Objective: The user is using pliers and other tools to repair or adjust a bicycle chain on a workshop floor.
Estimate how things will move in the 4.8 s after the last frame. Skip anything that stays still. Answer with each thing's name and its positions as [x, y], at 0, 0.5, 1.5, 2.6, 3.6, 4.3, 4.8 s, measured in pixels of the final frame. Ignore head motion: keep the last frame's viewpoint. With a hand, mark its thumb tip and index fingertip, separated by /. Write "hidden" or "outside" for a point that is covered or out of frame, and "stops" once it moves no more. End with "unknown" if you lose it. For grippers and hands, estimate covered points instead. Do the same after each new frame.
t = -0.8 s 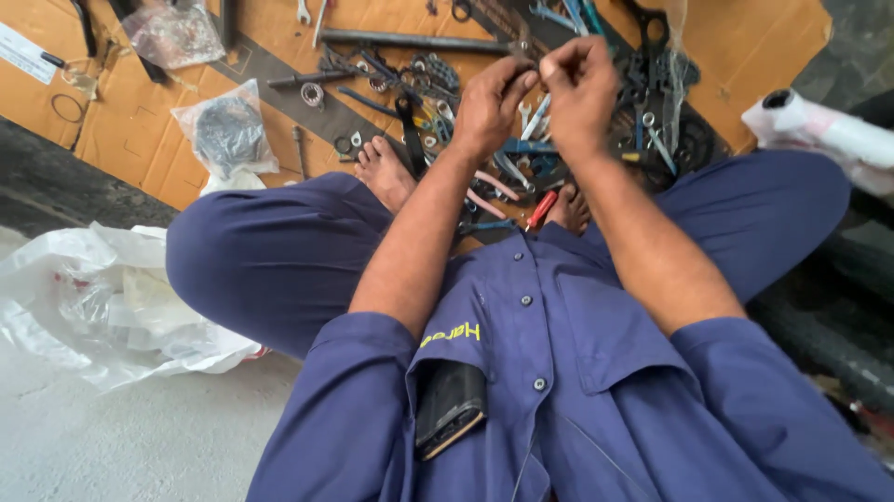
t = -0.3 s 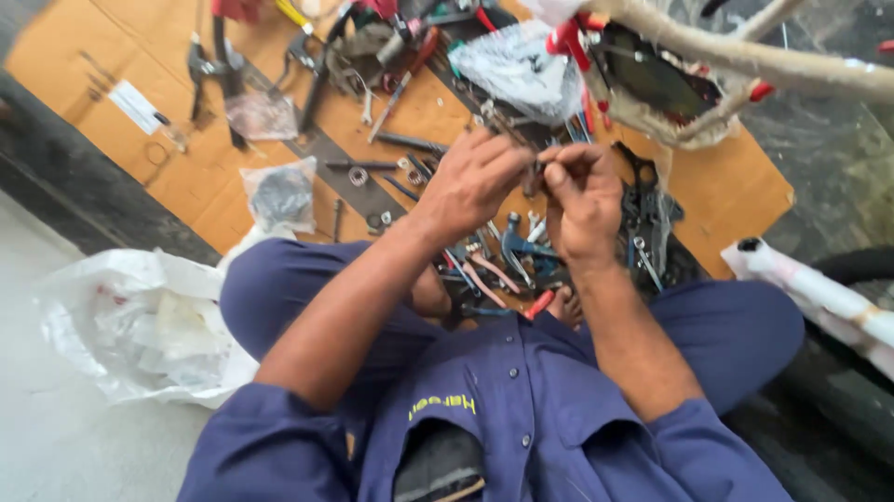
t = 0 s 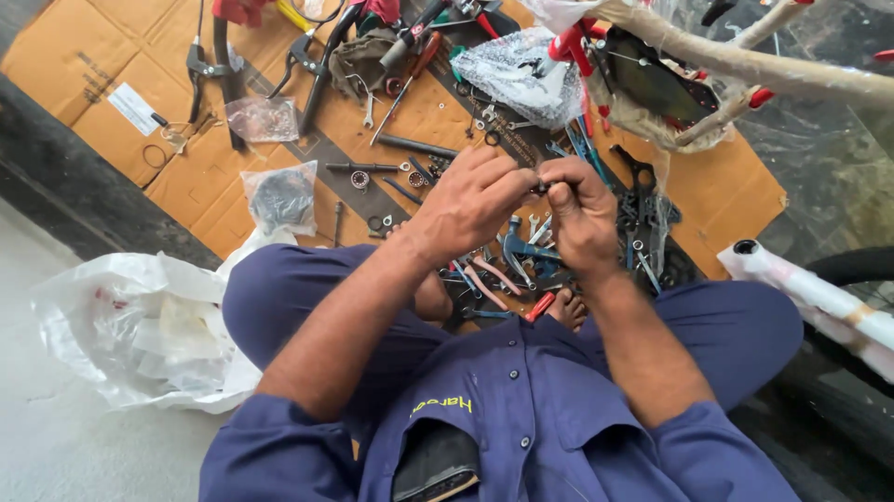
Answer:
pink-handled pliers: [474, 266] [485, 287] [560, 199] [564, 216] [571, 215] [555, 218] [570, 240]
small black metal chain piece: [539, 185] [514, 129] [533, 140] [536, 167] [541, 168] [539, 169] [534, 204]
left hand: [525, 202]/[531, 183] [515, 151]/[508, 130] [522, 160]/[521, 140] [511, 183]/[511, 175] [523, 187]/[525, 167] [538, 184]/[536, 169] [561, 243]/[517, 210]
right hand: [554, 186]/[550, 178] [485, 297]/[489, 271] [545, 230]/[544, 200] [555, 260]/[551, 238] [537, 275]/[539, 258] [519, 263]/[528, 227] [546, 288]/[554, 277]

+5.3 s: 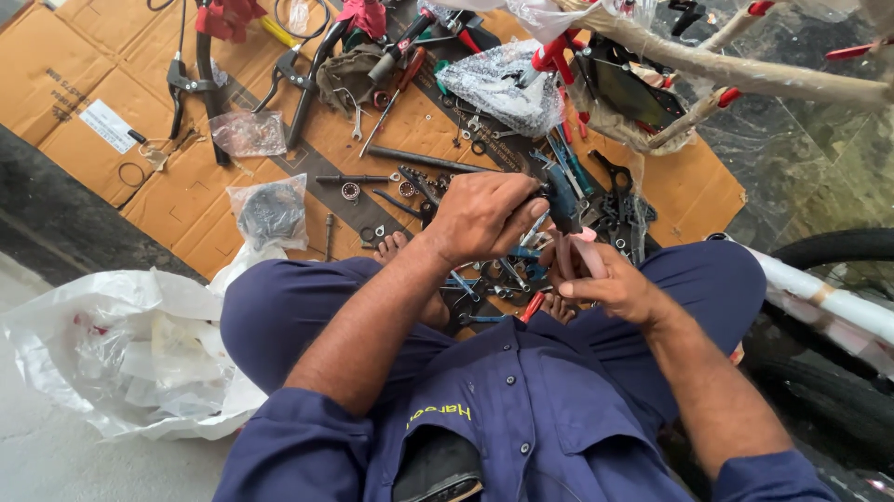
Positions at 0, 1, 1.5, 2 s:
left hand: [543, 205]/[530, 195] [511, 186]/[521, 176] [509, 195]/[525, 173] [513, 198]/[527, 177]
right hand: [563, 289]/[545, 261] [543, 277]/[545, 232] [553, 301]/[537, 255] [555, 300]/[547, 248]

